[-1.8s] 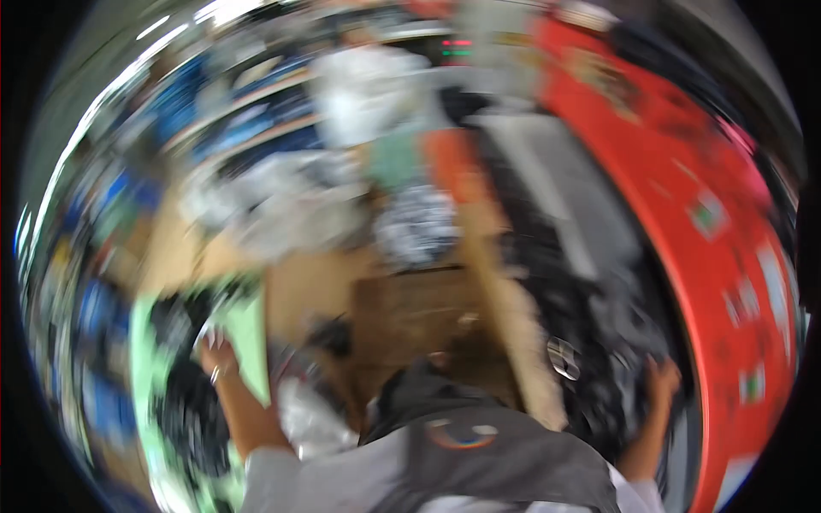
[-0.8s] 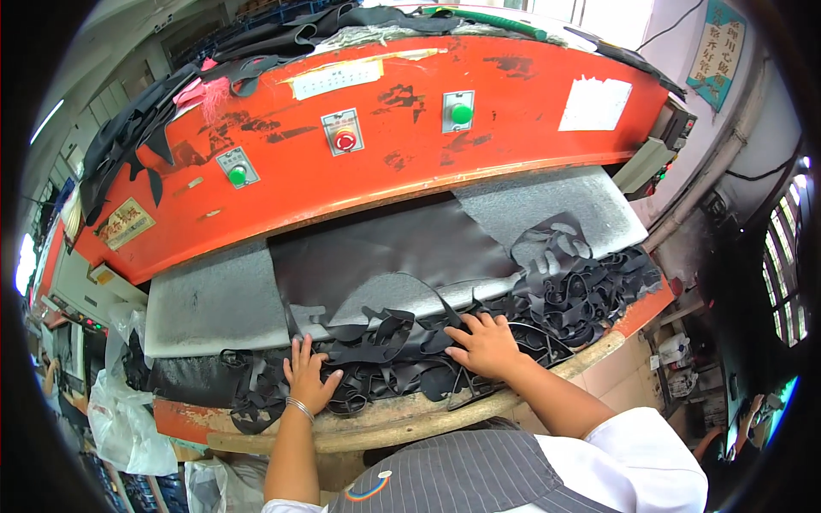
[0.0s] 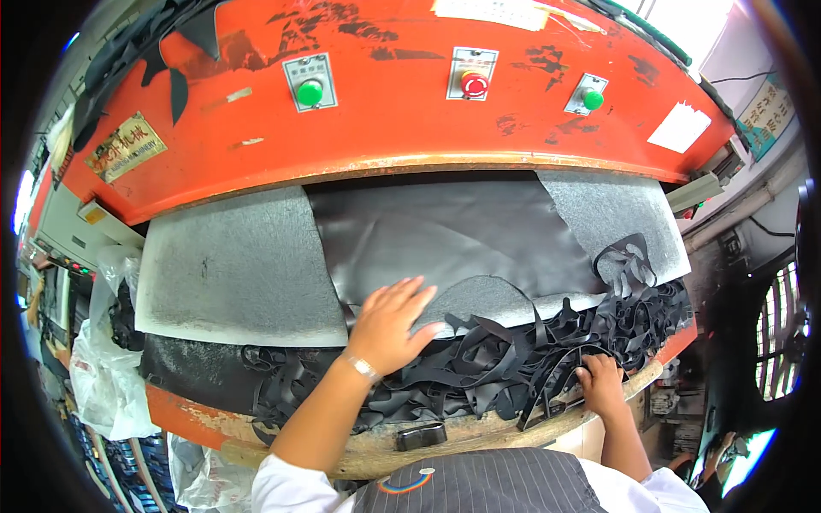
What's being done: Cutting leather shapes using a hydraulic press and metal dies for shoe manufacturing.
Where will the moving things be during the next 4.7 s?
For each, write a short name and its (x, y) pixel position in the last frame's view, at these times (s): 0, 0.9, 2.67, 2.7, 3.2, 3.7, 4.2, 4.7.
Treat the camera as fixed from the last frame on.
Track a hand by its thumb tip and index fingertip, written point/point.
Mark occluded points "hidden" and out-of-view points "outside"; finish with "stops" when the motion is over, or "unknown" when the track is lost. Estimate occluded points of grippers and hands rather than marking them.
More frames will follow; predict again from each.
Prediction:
large curved metal cutting die: (567, 382) (561, 236) (395, 264) (395, 263) (391, 286) stops
left hand: (427, 330)/(417, 291) (350, 316)/(343, 294) (325, 271)/(326, 260) (325, 270)/(326, 259) (310, 277)/(310, 270) (303, 366)/(289, 380) (370, 457)/(363, 454) (375, 378)/(368, 367)
right hand: (578, 373)/(585, 360) (579, 293)/(567, 279) (436, 299)/(448, 274) (435, 298)/(448, 273) (546, 259)/(556, 230) (663, 273)/(678, 243) (466, 449)/(467, 434) (405, 343)/(385, 331)

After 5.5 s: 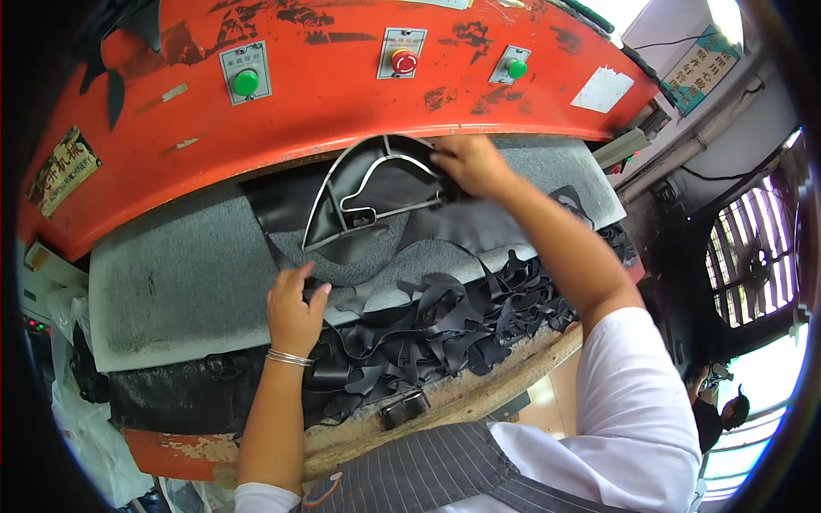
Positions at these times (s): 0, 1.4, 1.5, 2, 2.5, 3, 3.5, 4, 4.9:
large curved metal cutting die: (372, 195) (396, 197) (394, 197) (387, 208) hidden hidden hidden (396, 212) (465, 167)
sliding press table with grey cutting board: (372, 301) (372, 301) (372, 301) (372, 301) (372, 301) (383, 295) (368, 276) (384, 285) (384, 285)
left hand: (328, 290)/(312, 267) (316, 253)/(309, 245) (316, 253)/(310, 243) (321, 257)/(314, 250) (293, 243)/(289, 246) (370, 456)/(361, 459) (373, 458)/(363, 456) (305, 241)/(307, 217) (307, 242)/(311, 219)
right hand: (432, 158)/(434, 150) (450, 221)/(452, 185) (450, 222)/(452, 186) (451, 234)/(454, 196) (635, 152)/(645, 142) (477, 425)/(473, 394) (467, 424)/(459, 409) (334, 206)/(362, 188) (467, 118)/(454, 105)

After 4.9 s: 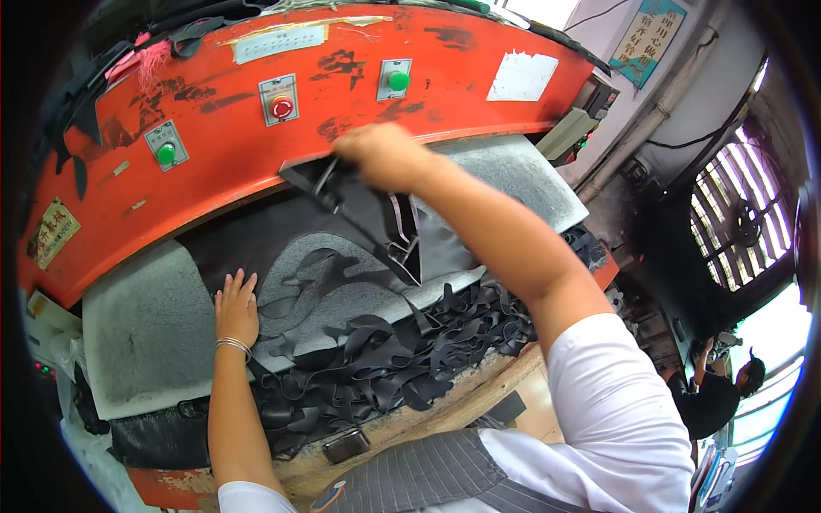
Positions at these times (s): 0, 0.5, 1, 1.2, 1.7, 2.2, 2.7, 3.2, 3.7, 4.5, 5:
large curved metal cutting die: (366, 215) (409, 217) (405, 231) (401, 238) (414, 232) (411, 235) (413, 232) (422, 247) stops
sliding press table with grey cutting board: (346, 321) (346, 321) (346, 321) (346, 321) (346, 321) (346, 321) (346, 321) (346, 321) (346, 321) (362, 322) (387, 325)
left hand: (248, 299)/(250, 278) (395, 248)/(352, 237) (373, 233)/(362, 198) (364, 233)/(356, 205) (376, 264)/(355, 242) (384, 286)/(364, 249) (388, 285)/(368, 247) (354, 289)/(336, 262) (158, 389)/(169, 371) (436, 437)/(425, 434) (433, 363)/(422, 357)
right hand: (356, 167)/(343, 157) (460, 220)/(466, 200) (470, 234)/(468, 234) (469, 247)/(464, 247) (477, 249)/(478, 230) (475, 257)/(469, 241) (479, 257)/(473, 241) (494, 259)/(494, 226) (486, 207)/(498, 198) (481, 409)/(481, 395) (449, 325)/(452, 286)

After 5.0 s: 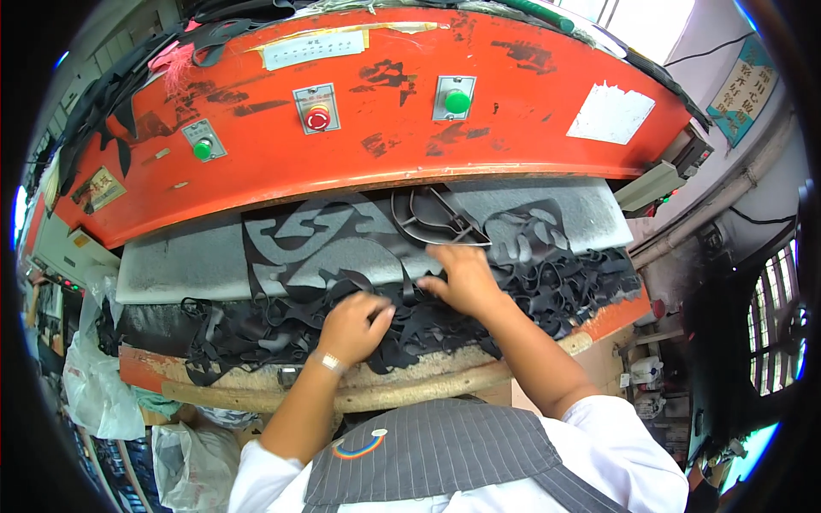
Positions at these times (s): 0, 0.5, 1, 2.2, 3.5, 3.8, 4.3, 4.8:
large curved metal cutting die: (434, 218) (427, 204) (611, 225) hidden (443, 337) stops
small oval metal cutting die: (291, 376) hidden hidden outside (478, 234) (549, 246) (582, 227) (456, 206)
black leather sheet: (359, 231) (359, 231) (359, 231) (359, 231) (359, 231) (359, 231) (352, 193) (348, 198)
left hand: (390, 313)/(386, 305) (390, 220)/(388, 201) (392, 226)/(388, 208) outside (436, 251)/(436, 235) (444, 235)/(445, 225) (438, 260)/(439, 253) (430, 277)/(427, 276)
right hand: (422, 286)/(436, 251) (421, 220)/(436, 212) (622, 234)/(628, 223) (507, 366)/(496, 347) (486, 249)/(491, 240) (544, 253)/(556, 242) (577, 231)/(594, 224) (458, 222)/(456, 198)

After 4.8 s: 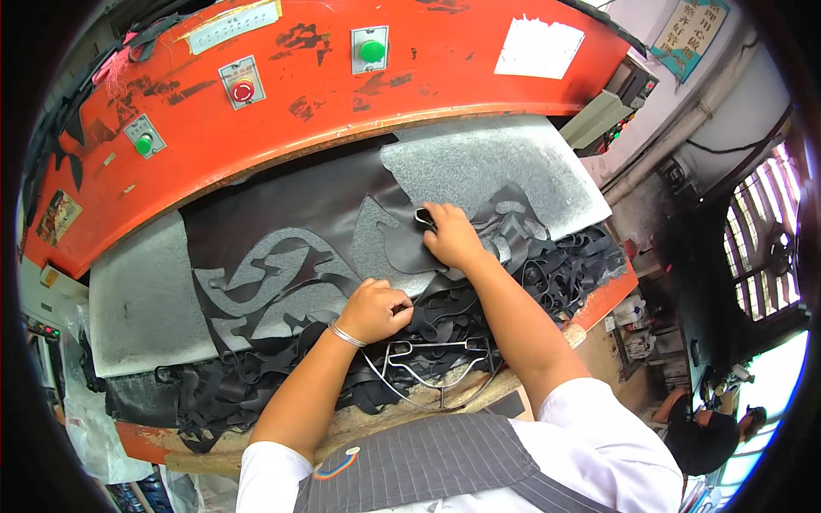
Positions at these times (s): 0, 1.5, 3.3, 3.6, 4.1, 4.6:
small oval metal cutting die: (425, 218) (402, 281) (425, 228) (428, 236) stops
black leather sheet: (301, 224) (316, 255) stops
left hand: (410, 311)/(406, 311) (120, 305)/(132, 305) (400, 304)/(398, 276) (401, 305)/(397, 279) (218, 280)/(221, 272) (175, 346)/(181, 362)
right hand: (430, 237)/(424, 209) (436, 204)/(461, 177) (428, 249)/(434, 208) (431, 261)/(436, 223) (428, 250)/(451, 204) (434, 248)/(455, 241)

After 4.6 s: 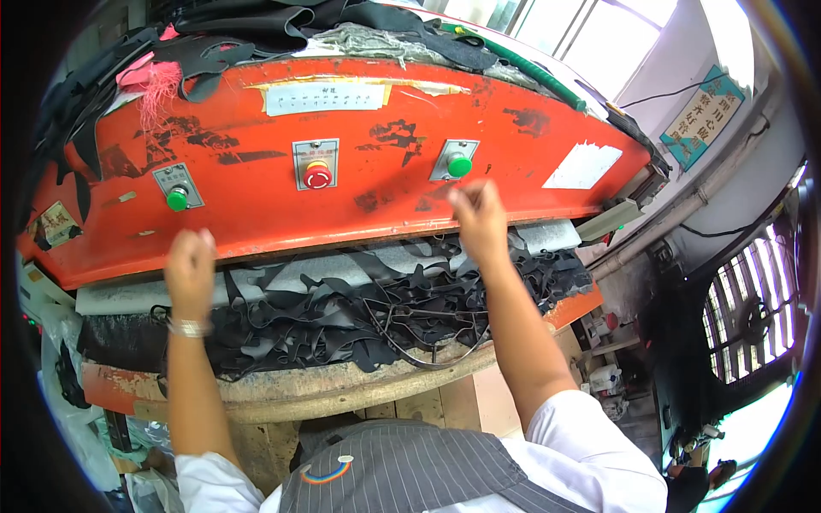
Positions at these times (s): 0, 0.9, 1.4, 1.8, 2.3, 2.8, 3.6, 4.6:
small oval metal cutting die: (427, 220) (427, 220) (465, 234) (515, 239) (462, 211) (441, 198) (414, 202) (421, 218)
black leather sheet: (321, 265) (321, 265) (317, 221) (333, 198) (325, 194) stops
left hand: (212, 241)/(206, 263) (310, 364)/(302, 348) (297, 329)/(282, 324) (301, 268)/(291, 258) (451, 252)/(447, 226) (404, 219)/(405, 206) (390, 216)/(391, 203) (328, 400)/(322, 402)
right hand: (443, 202)/(457, 203) (402, 271)/(416, 252) (457, 240)/(476, 236) (510, 251)/(513, 243) (464, 211)/(457, 199) (439, 215)/(446, 192) (419, 224)/(429, 193) (438, 244)/(444, 243)

